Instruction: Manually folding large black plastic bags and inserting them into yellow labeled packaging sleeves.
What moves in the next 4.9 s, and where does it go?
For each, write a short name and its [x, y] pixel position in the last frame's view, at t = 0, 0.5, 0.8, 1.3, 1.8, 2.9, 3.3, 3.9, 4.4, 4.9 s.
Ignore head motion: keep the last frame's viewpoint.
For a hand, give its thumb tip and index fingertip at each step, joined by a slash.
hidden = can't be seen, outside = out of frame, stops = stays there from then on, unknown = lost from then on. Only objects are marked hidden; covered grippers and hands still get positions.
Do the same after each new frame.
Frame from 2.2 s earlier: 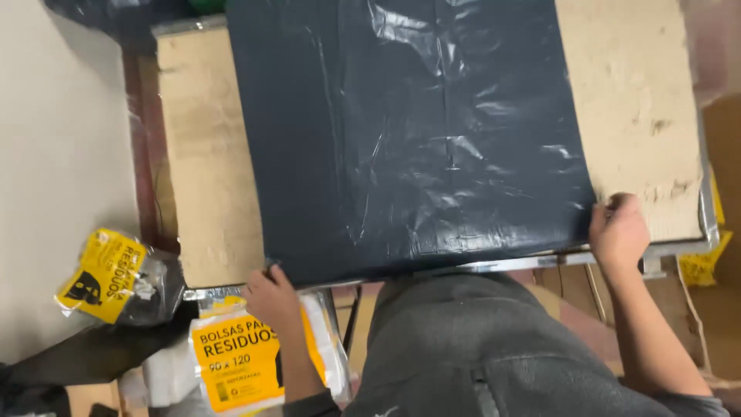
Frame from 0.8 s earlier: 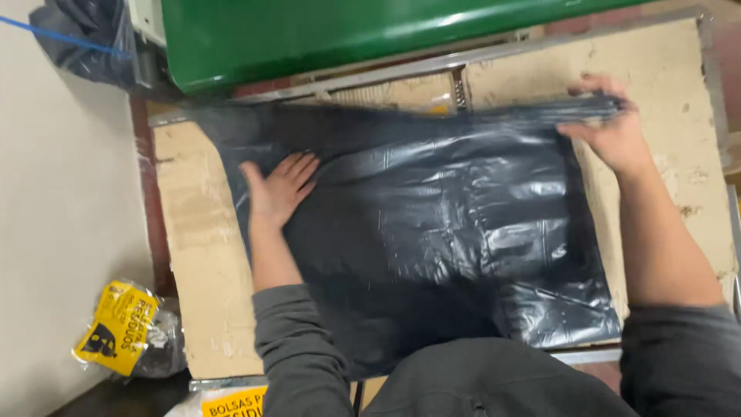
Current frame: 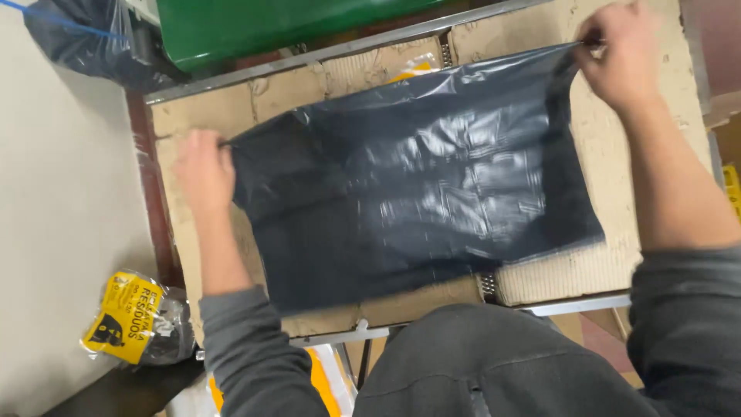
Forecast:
black plastic bag stack: [417, 185] [410, 189] [405, 194] [412, 174] [458, 204] [500, 197] [545, 195] [478, 256] [468, 253] [454, 229]
yellow labeled packaging sleeve: [415, 72] [415, 72] [415, 72] [415, 72] [415, 72] [415, 72] [330, 152] [320, 149] [328, 160] [316, 160]
left hand: [226, 150]/[219, 141] [299, 283]/[299, 266] [417, 189]/[401, 156] [322, 258]/[291, 232] [426, 212]/[429, 211] [437, 197]/[419, 169] [332, 205]/[302, 182] [363, 207]/[362, 206] [360, 208]/[356, 207] [338, 246]/[328, 240]
right hand: [589, 60]/[592, 53] [565, 214]/[564, 198] [392, 180]/[398, 148] [513, 154]/[534, 119] [445, 257]/[444, 256] [528, 172]/[526, 169] [608, 199]/[603, 184] [544, 251]/[537, 244] [533, 247]/[528, 241] [508, 237]/[505, 234]

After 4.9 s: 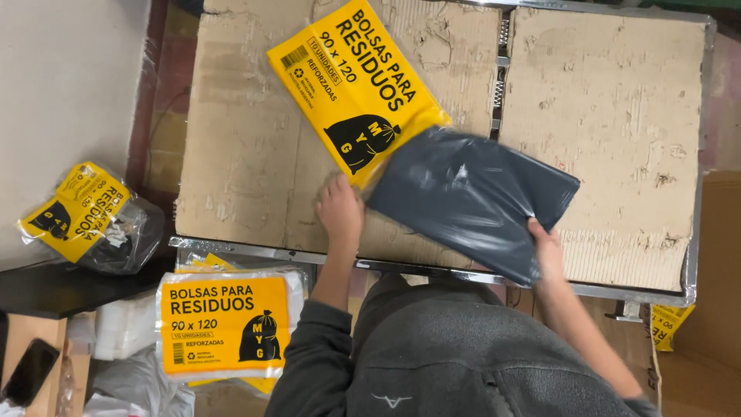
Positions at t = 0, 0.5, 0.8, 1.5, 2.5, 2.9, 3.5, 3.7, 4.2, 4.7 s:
black plastic bag stack: [472, 203] [400, 221] [399, 226] hidden hidden hidden hidden hidden hidden hidden
yellow labeled packaging sleeve: [357, 93] [369, 97] [377, 114] [556, 131] hidden hidden hidden hidden hidden hidden
yellow labeled packaging sleeve: hidden hidden [373, 23] hidden [352, 85] [354, 105] [340, 108] stops
black plastic bag stack: hidden hidden hidden hidden hidden hidden hidden hidden outside [421, 19]
left hand: [355, 190]/[346, 180] [331, 191]/[326, 175] [329, 220]/[336, 193] [420, 210]/[431, 211] [398, 146]/[387, 119] [396, 111]/[385, 106] outside outside outside [349, 141]/[368, 112]
right hand: [526, 219]/[522, 218] [447, 162]/[452, 153] [448, 183]/[453, 181] [503, 196]/[513, 145] [674, 220]/[678, 226] [505, 144]/[518, 124] [508, 139]/[512, 118] [509, 141]/[514, 122] [508, 141]/[511, 123] [541, 116]/[572, 99]

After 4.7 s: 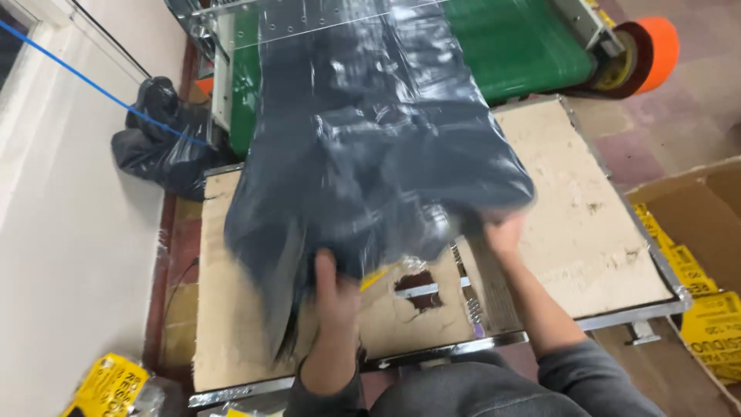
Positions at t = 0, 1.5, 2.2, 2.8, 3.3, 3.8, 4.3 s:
black plastic bag stack: [370, 162] [415, 241] [410, 243] [412, 227] [408, 226] [427, 246] [424, 246]
left hand: [319, 260]/[333, 235] [279, 341]/[281, 343] [324, 323]/[308, 310] [402, 263]/[390, 232] [388, 172]/[385, 164] [243, 201]/[281, 209] [283, 194]/[282, 188]
right hand: [488, 212]/[507, 194] [577, 299]/[582, 289] [511, 304]/[517, 276] [420, 257]/[417, 230] [482, 131]/[492, 127] [532, 181]/[534, 170] [509, 141]/[511, 135]

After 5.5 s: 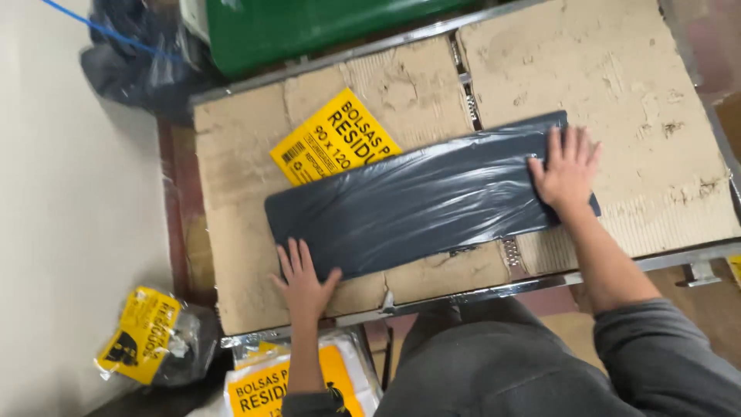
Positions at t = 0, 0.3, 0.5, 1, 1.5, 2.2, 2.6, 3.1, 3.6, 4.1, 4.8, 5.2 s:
yellow labeled packaging sleeve: [336, 145] [336, 145] [336, 145] [336, 145] [336, 145] [289, 167] [291, 165] [290, 167] [286, 161] [316, 176] [550, 248] outside
black plastic bag stack: [428, 197] [458, 183] [470, 198] [525, 147] [500, 183] [515, 196] [459, 248] [443, 228] [379, 253] [399, 258] [612, 225] hidden
left hand: [340, 265]/[299, 237] [355, 262]/[354, 260] [432, 261]/[427, 250] [446, 173]/[435, 173] [488, 141]/[475, 132] [330, 218]/[318, 200] [344, 219]/[340, 218] [336, 234]/[320, 223] [298, 249]/[291, 243] [328, 276]/[321, 254] [441, 287]/[454, 288] unknown
right hand: [526, 157]/[552, 125] [421, 270]/[412, 227] [447, 275]/[426, 254] [525, 219]/[519, 211] [568, 155]/[594, 119] [566, 209]/[565, 192] [514, 242]/[510, 231] [496, 226]/[495, 221] [447, 248]/[451, 256] [407, 188]/[411, 186] [540, 303]/[533, 243] outside

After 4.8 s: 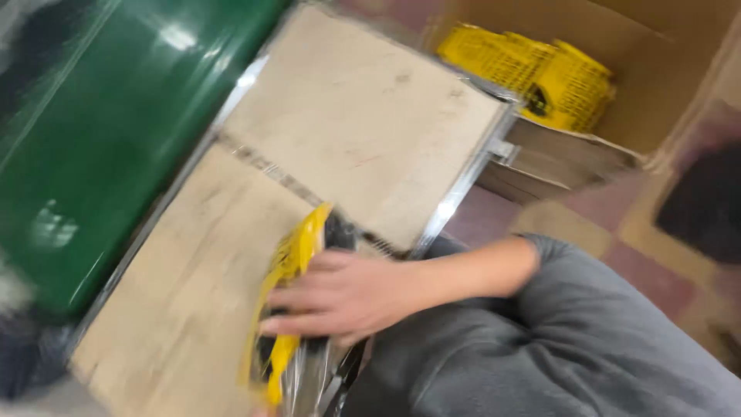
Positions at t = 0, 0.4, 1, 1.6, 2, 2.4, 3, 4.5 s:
yellow labeled packaging sleeve: [295, 301] [503, 115] [554, 19] hidden hidden hidden hidden hidden
black plastic bag stack: hidden hidden hidden hidden outside outside [105, 342] [123, 339]
right hand: [325, 347]/[268, 318] [571, 141]/[574, 113] [440, 159]/[449, 154] [325, 194]/[316, 181] [319, 184]/[304, 175] [315, 178]/[299, 170] [340, 150]/[335, 120] [384, 198]/[381, 173]

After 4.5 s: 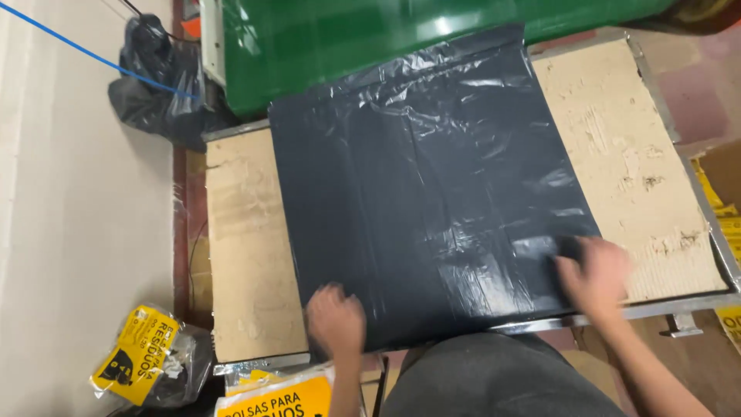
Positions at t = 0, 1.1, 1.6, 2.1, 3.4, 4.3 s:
black plastic bag stack: [428, 191] [424, 168] [445, 186] [443, 234] [421, 221] [538, 196]
left hand: [350, 297]/[338, 287] [371, 138]/[380, 138] [269, 188]/[315, 178] [301, 201]/[294, 185] [342, 276]/[305, 256] [426, 210]/[422, 224]
right hand: [560, 260]/[580, 239] [502, 89]/[512, 85] [592, 176]/[589, 168] [543, 127]/[542, 118] [533, 194]/[554, 163] [523, 255]/[502, 258]

